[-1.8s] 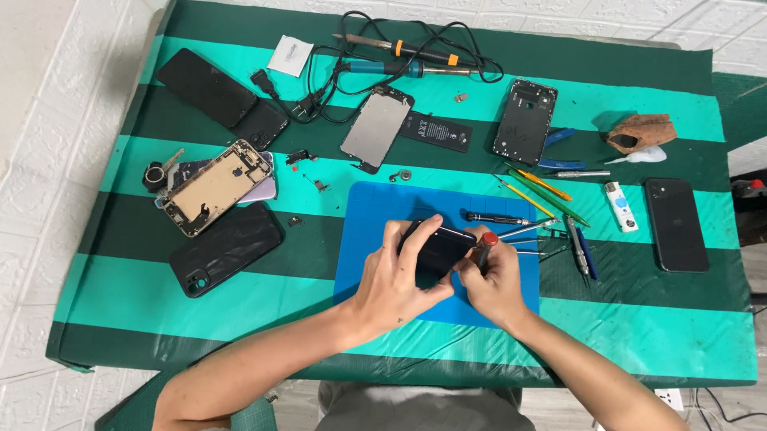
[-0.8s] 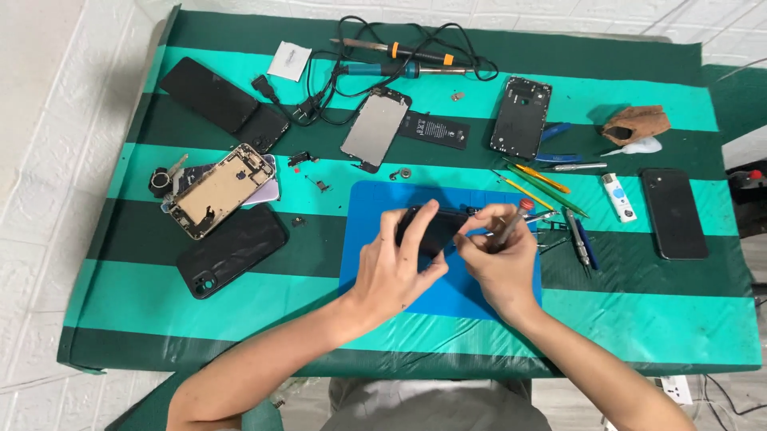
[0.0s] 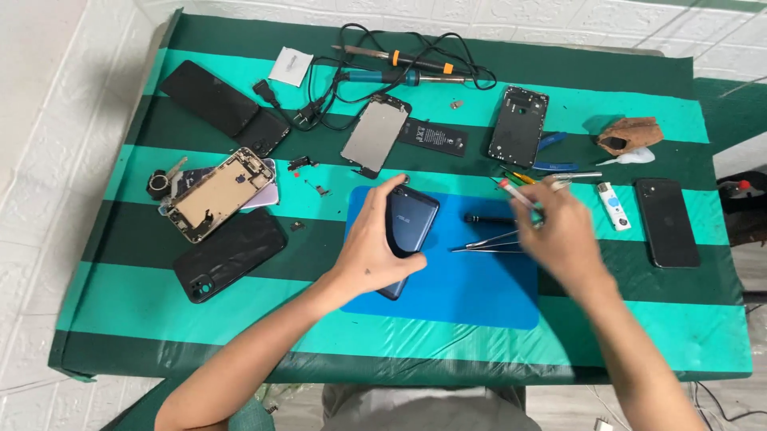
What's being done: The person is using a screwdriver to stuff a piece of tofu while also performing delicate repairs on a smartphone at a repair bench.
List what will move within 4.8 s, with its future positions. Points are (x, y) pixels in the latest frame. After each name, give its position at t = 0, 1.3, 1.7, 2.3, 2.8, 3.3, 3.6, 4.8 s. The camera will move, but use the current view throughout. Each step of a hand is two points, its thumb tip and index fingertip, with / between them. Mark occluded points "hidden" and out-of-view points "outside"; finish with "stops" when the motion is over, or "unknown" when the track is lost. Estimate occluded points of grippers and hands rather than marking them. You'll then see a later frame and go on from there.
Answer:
dark blue smartphone: (406, 233) (402, 233) (409, 231) (408, 244) (413, 248) (419, 249) (418, 254) (412, 260)
red-capped silver screwdriver: (520, 196) (545, 187) stops
metal tweezers: (485, 245) (490, 238) (470, 248) hidden hidden hidden hidden hidden
left hand: (415, 256)/(406, 171) (418, 245)/(397, 171) (429, 259)/(395, 175) (437, 246)/(390, 198) (433, 256)/(411, 202) (436, 265)/(426, 217) (435, 262)/(437, 226) (433, 271)/(429, 219)
right hand: (517, 203)/(513, 197) (502, 254)/(504, 243) (490, 260)/(477, 256) (461, 233)/(446, 217) (450, 248)/(439, 238) (454, 250)/(439, 246) (448, 256)/(436, 251) (451, 264)/(438, 255)

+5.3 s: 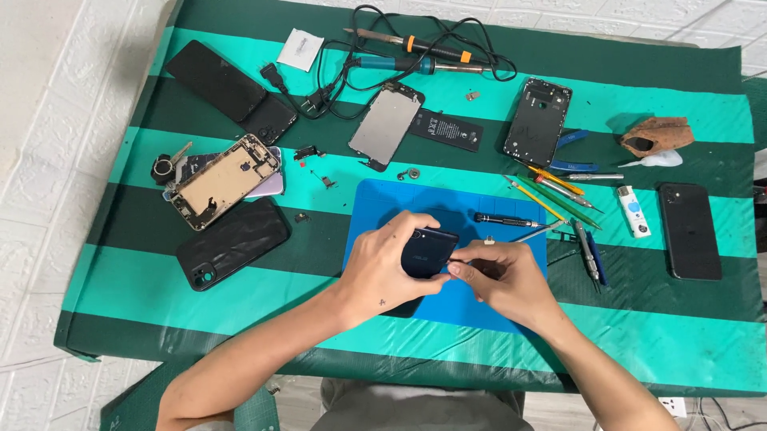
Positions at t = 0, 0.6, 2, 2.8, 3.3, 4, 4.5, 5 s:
dark blue smartphone: (422, 261) (424, 262) (400, 249) (422, 255) (443, 249) (450, 246) stops
left hand: (441, 275)/(437, 223) (432, 274)/(443, 229) (414, 226)/(411, 187) (438, 251)/(426, 209) (458, 272)/(450, 195) (456, 284)/(461, 205) (456, 285)/(467, 214) (455, 284)/(460, 207)
right hand: (459, 268)/(448, 256) (451, 268)/(442, 260) (512, 197)/(517, 179) (432, 311)/(436, 283) (447, 287)/(451, 246) (453, 296)/(453, 244) (458, 299)/(456, 235) (455, 296)/(453, 231)

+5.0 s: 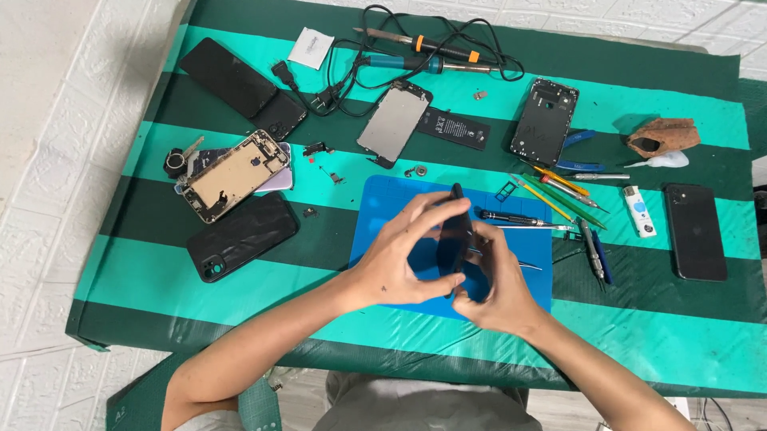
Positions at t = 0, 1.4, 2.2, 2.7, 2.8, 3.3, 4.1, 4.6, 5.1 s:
dark blue smartphone: (455, 241) (457, 227) (453, 226) (455, 233) (455, 234) (444, 228) (449, 231) stops
left hand: (460, 276)/(467, 199) (460, 272)/(461, 183) (443, 264)/(453, 183) (441, 277)/(458, 199) (443, 277)/(459, 200) (435, 274)/(446, 180) (438, 275)/(455, 186) (441, 276)/(458, 187) (440, 279)/(458, 192)
right hand: (460, 289)/(459, 225) (455, 286)/(460, 219) (452, 285)/(459, 218) (435, 280)/(460, 221) (436, 278)/(459, 218) (447, 280)/(453, 223) (434, 276)/(457, 222) stops

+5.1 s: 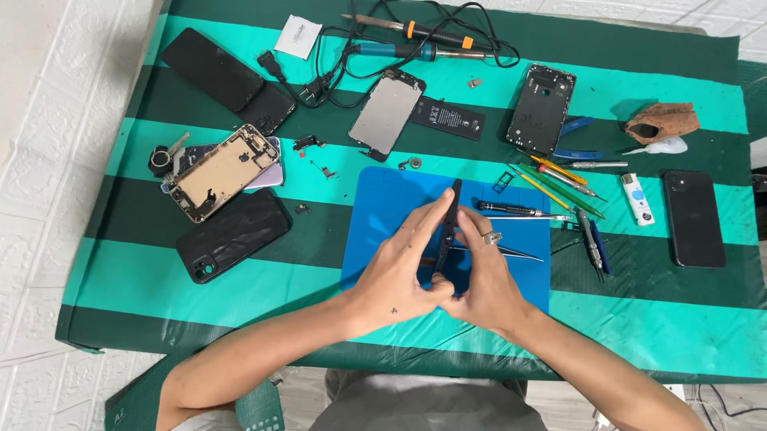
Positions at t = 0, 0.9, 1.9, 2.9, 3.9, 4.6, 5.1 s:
dark blue smartphone: (447, 232) (452, 242) (461, 265) (451, 297) (457, 307) stops
left hand: (435, 277)/(451, 188) (438, 281)/(464, 203) (450, 305)/(468, 221) (457, 330)/(444, 264) (454, 341)/(447, 273) stops
right hand: (432, 271)/(456, 209) (435, 274)/(458, 209) (438, 303)/(449, 234) (443, 319)/(461, 262) (437, 333)/(467, 272) (437, 343)/(470, 281) (432, 344)/(465, 278)

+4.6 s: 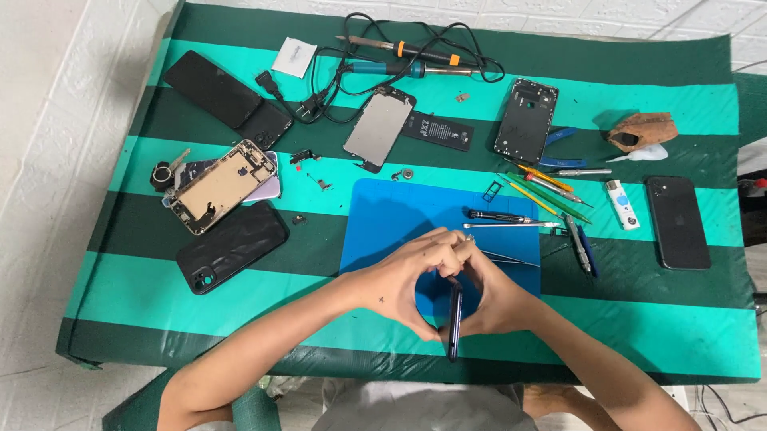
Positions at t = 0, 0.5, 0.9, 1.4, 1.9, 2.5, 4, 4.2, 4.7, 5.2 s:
dark blue smartphone: (454, 311) (455, 310) (441, 262) (408, 222) (428, 260) (425, 261) (438, 263) (439, 269) (442, 277) (441, 271)
flat metal pry tool: (512, 225) (512, 225) (512, 225) (502, 223) (528, 216) (572, 240) (556, 279) (558, 282) (570, 279) (564, 302)
left hand: (451, 349)/(441, 282) (451, 344)/(442, 279) (446, 310)/(455, 212) (408, 225)/(410, 166) (439, 274)/(463, 238) (452, 289)/(461, 239) (460, 269)/(473, 249) (462, 275)/(474, 255) (462, 281)/(474, 265) (460, 275)/(469, 258)
right hand: (433, 345)/(463, 284) (428, 346)/(459, 281) (442, 310)/(452, 239) (511, 229)/(507, 224) (536, 237)/(537, 223) (554, 247)/(545, 243) (484, 267)/(507, 282) (486, 270)/(510, 286) (486, 274)/(514, 288) (484, 271)/(506, 295)

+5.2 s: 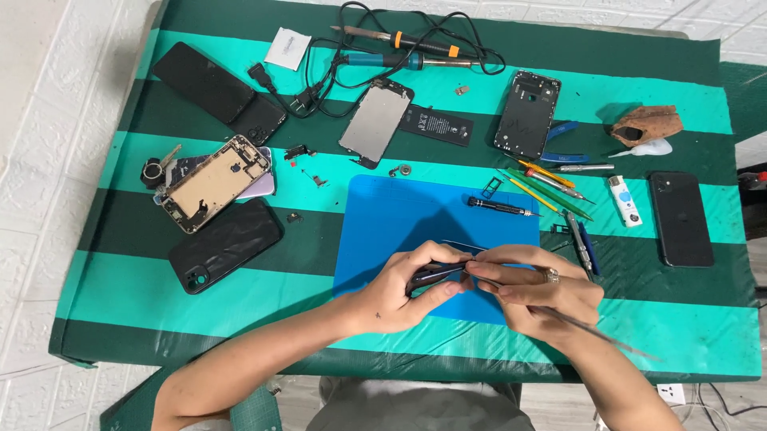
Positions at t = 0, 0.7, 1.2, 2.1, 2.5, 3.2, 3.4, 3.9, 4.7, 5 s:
dark blue smartphone: (436, 274) (436, 270) (365, 225) (386, 225) (354, 214) stops
flat metal pry tool: (563, 318) (569, 243) (524, 256) (463, 273) (461, 256) (403, 226) (401, 228) (423, 264) (421, 243) (420, 235)
blue-handled cutters: (560, 144) (560, 144) (560, 144) (560, 144) (560, 144) (555, 154) (568, 151) (666, 146) (667, 164) (560, 320)
brown hollow wood-like block: (646, 125) (646, 125) (646, 125) (646, 125) (646, 125) (646, 125) (646, 125) (651, 125) (641, 129) (524, 284)
left hand: (456, 279)/(465, 262) (458, 287)/(467, 255) (390, 204)/(378, 186) (381, 239)/(421, 208) (453, 281)/(452, 263) (423, 227)/(422, 228) (421, 231)/(429, 217) (441, 322)/(458, 273) (447, 297)/(462, 255) (448, 287)/(462, 247)
right hand: (480, 276)/(502, 302) (492, 257)/(507, 260) (473, 234)/(459, 246) (500, 257)/(490, 261) (487, 247)/(468, 249) (556, 165)/(558, 155) (580, 159)/(581, 144) (663, 135)/(659, 101) (664, 162)/(655, 100) (541, 303)/(505, 266)

